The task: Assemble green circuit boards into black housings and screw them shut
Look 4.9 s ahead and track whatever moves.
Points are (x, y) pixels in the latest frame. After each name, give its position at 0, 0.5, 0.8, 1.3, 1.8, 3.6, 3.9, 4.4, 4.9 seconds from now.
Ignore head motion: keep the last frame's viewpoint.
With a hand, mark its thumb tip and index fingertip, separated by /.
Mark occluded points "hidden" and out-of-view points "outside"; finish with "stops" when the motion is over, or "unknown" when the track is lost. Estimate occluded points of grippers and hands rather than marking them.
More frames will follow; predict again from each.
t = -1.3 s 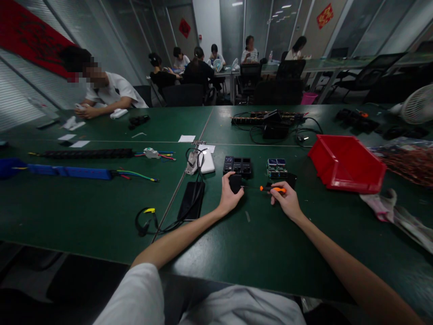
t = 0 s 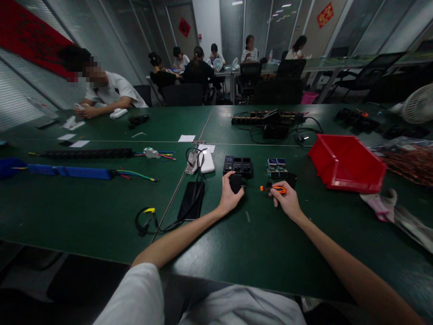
left hand: (242, 189)/(235, 173) (242, 189)/(235, 173) (242, 188)/(236, 173) (242, 189)/(235, 173) (243, 188)/(235, 173) (237, 181)/(231, 173) (239, 181)/(231, 173) (232, 180)/(229, 172) (237, 181)/(228, 172)

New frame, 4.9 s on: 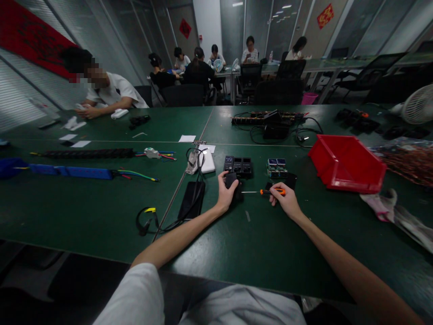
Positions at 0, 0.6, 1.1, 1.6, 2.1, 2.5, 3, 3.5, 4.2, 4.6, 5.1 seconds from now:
left hand: (237, 181)/(228, 172) (236, 179)/(235, 176) stops

